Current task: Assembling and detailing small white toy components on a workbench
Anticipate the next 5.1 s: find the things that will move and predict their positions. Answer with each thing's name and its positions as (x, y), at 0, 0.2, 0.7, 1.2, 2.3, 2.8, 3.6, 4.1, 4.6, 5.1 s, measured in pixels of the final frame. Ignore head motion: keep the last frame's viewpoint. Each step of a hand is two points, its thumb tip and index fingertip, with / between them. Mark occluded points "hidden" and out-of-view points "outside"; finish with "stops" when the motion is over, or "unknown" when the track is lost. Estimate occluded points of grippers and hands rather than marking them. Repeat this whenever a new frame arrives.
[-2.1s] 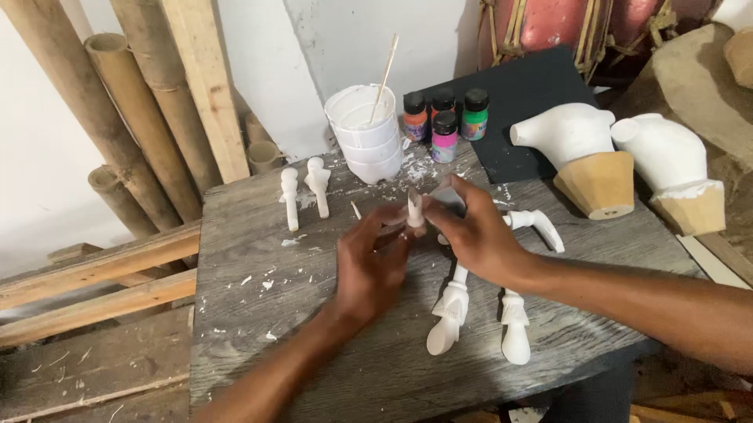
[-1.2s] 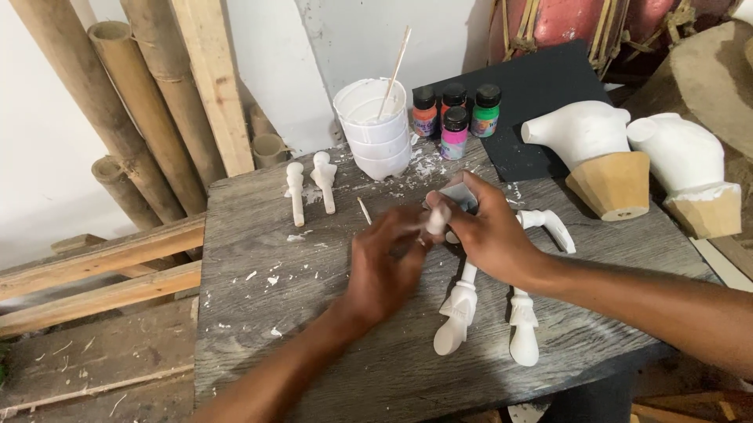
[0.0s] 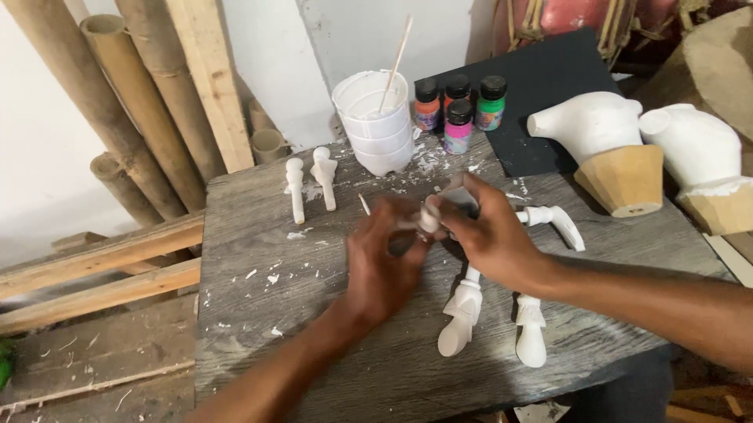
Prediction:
white carved puppet limb with round knob: (428, 219) (422, 213) (415, 213) (418, 212) (418, 201) (420, 203) (417, 212) (418, 212) (420, 212) (415, 223)
left hand: (435, 228)/(422, 222) (436, 222)/(415, 223) (437, 224)/(408, 216) (436, 228)/(415, 216) (413, 213)/(420, 197) (408, 212)/(419, 210) (398, 209)/(419, 206) (396, 206)/(417, 206) (419, 217)/(426, 210) (407, 216)/(427, 240)
right hand: (429, 198)/(436, 213) (429, 198)/(438, 211) (428, 199)/(437, 214) (432, 191)/(437, 207) (433, 203)/(437, 196) (434, 204)/(437, 200) (432, 205)/(425, 198) stops

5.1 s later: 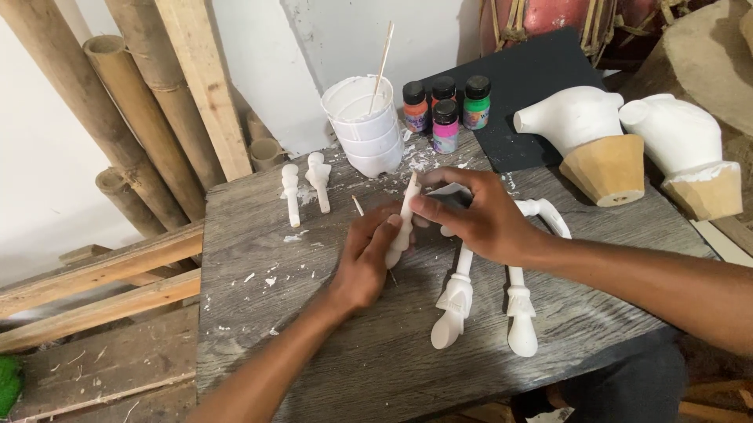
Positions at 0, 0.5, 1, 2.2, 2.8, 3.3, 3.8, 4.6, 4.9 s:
folded grey sandpaper: (447, 190) (451, 185) (447, 197) (436, 205) (426, 208) (425, 212) (420, 208) (423, 202) (415, 196)
left hand: (396, 213)/(417, 236) (397, 209)/(417, 225) (410, 222)/(425, 224) (421, 236)/(427, 227) (421, 228)/(430, 220) (415, 230)/(420, 221) (411, 228)/(417, 220) (418, 229)/(422, 222) (409, 226)/(414, 218)
right hand: (413, 202)/(410, 195) (420, 179)/(416, 189) (424, 196)/(447, 196) (412, 202)/(433, 204) (409, 206)/(425, 201) (397, 211)/(418, 213) (400, 207)/(418, 207) (402, 199)/(417, 201) (398, 193)/(411, 194)

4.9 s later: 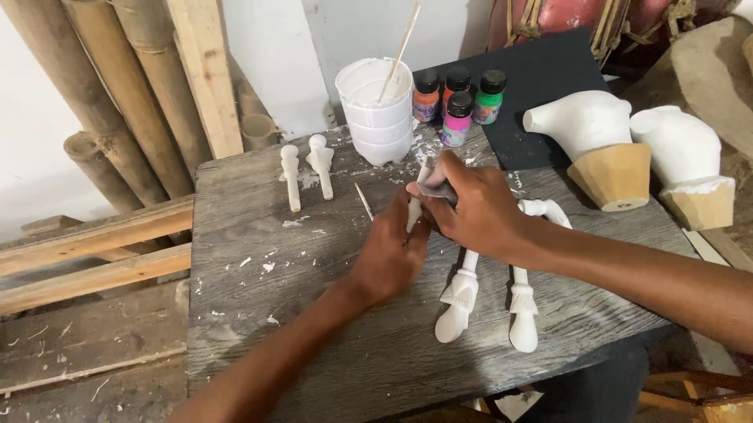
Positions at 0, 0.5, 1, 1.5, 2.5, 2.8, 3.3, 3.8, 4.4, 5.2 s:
folded grey sandpaper: (435, 189) (437, 186) (443, 186) (444, 185) (439, 193) (440, 190) (439, 190) (443, 191) (449, 180) (444, 191)
right hand: (417, 184)/(431, 187) (414, 181)/(432, 187) (414, 187)/(439, 194) (418, 185)/(442, 189) (411, 192)/(434, 197) (417, 187)/(444, 193) (415, 183)/(441, 191) (417, 192)/(444, 194) (422, 179)/(451, 182) (415, 189)/(442, 192)

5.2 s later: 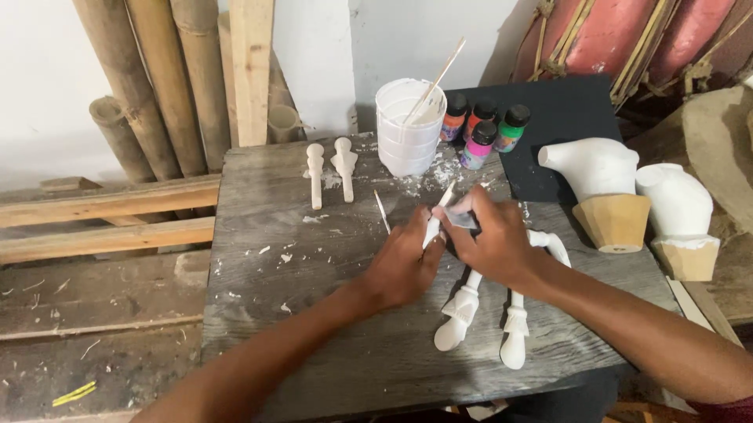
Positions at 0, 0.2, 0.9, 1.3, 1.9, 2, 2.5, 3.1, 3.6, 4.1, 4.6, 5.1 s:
white carved puppet limb with round knob: (433, 227) (435, 223) (436, 222) (439, 222) (444, 226) (445, 225) (449, 227) (452, 229) (453, 232) (359, 155) (259, 179) (278, 197)
folded grey sandpaper: (461, 216) (467, 209) (460, 212) (466, 207) (457, 225) (467, 209) (466, 212) (470, 210) (488, 182) (493, 192) (487, 192) (480, 194)
left hand: (439, 237)/(439, 230) (442, 236)/(442, 231) (443, 237)/(443, 232) (440, 235)/(442, 228) (444, 237)/(447, 230) (451, 237)/(456, 229) (450, 240)/(451, 229) (453, 239)/(455, 223) (453, 243)/(452, 225) (346, 177)/(344, 151) (267, 199)/(259, 171) (274, 185)/(280, 154)
right hand: (435, 210)/(459, 217) (443, 207)/(462, 215) (444, 212)/(457, 216) (456, 200)/(468, 203) (451, 228)/(457, 221) (456, 211)/(468, 208) (457, 215)/(468, 207) (459, 212)/(471, 211) (477, 183)/(483, 180) (477, 187)/(492, 183) (477, 192)/(483, 187) (473, 195)/(480, 190)

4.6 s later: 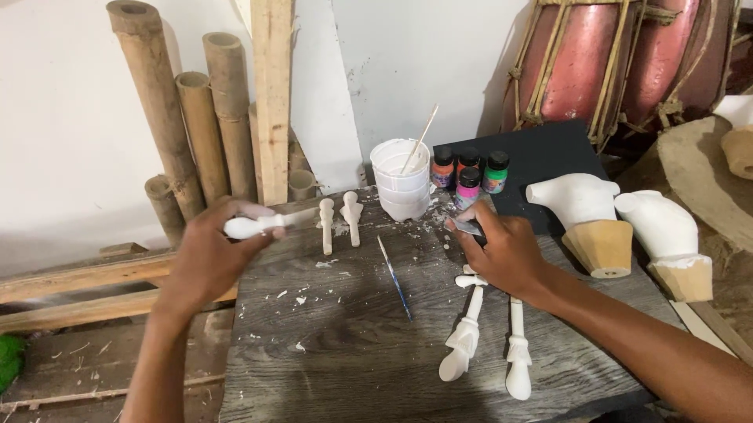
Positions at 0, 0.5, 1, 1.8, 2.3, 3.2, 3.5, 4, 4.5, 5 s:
white carved puppet limb with round knob: (268, 222) (286, 239) (298, 230) (304, 234) stops
white carved puppet arm with flared cuff: (464, 335) (464, 335) (464, 335) (464, 335) (464, 335) (464, 335) (464, 335) (456, 332) (450, 327) (451, 324)
left hand: (277, 240)/(271, 218) (285, 231)/(291, 206) (303, 218)/(302, 201) (390, 222)/(397, 218) (427, 274)/(432, 261) (433, 285)/(438, 279) (440, 289)/(486, 305) (454, 302)/(464, 309) (443, 289)/(454, 302) (442, 285)/(454, 296)
right hand: (459, 225)/(462, 221) (455, 228)/(460, 223) (454, 228)/(462, 228) (471, 219)/(466, 212) (467, 217)/(467, 212) (474, 217)/(462, 207) (468, 216)/(460, 210) stops

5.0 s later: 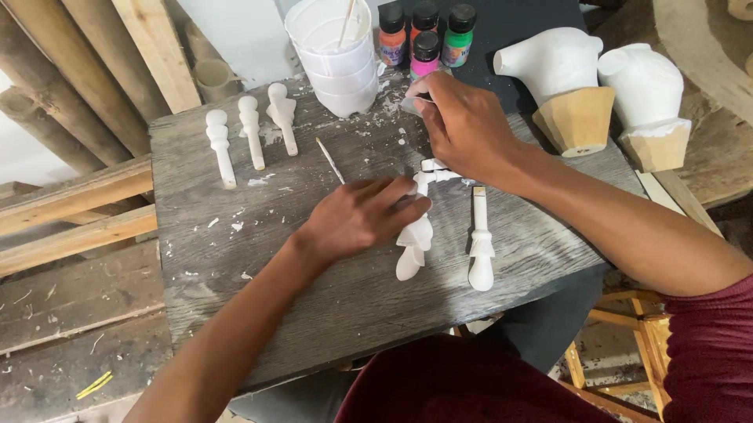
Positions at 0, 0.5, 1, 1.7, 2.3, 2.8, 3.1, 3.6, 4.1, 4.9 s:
folded grey sandpaper: (415, 102) (424, 90) (427, 86) (422, 92) (421, 92) (420, 108) (419, 137) (418, 148) (420, 134) (413, 142)
small slim white puppet limb: (442, 176) (442, 176) (442, 176) (442, 176) (442, 176) (395, 142) (376, 137) (374, 142) (355, 149) (384, 163)
left hand: (402, 191)/(417, 203) (406, 209)/(407, 210) (424, 209)/(420, 190) (428, 221)/(425, 195) (414, 204)/(420, 185) (376, 163)/(381, 151) (357, 140)/(358, 131) (377, 149)/(363, 133) (353, 150)/(358, 128) (383, 164)/(403, 144)
right hand: (425, 104)/(415, 99) (433, 91)/(431, 85) (432, 86)/(431, 80) (428, 91)/(427, 89) (422, 92)/(420, 86) (410, 106)/(415, 104) (394, 138)/(395, 125) (389, 152)/(388, 141) (396, 131)/(393, 114) (391, 150)/(396, 141)

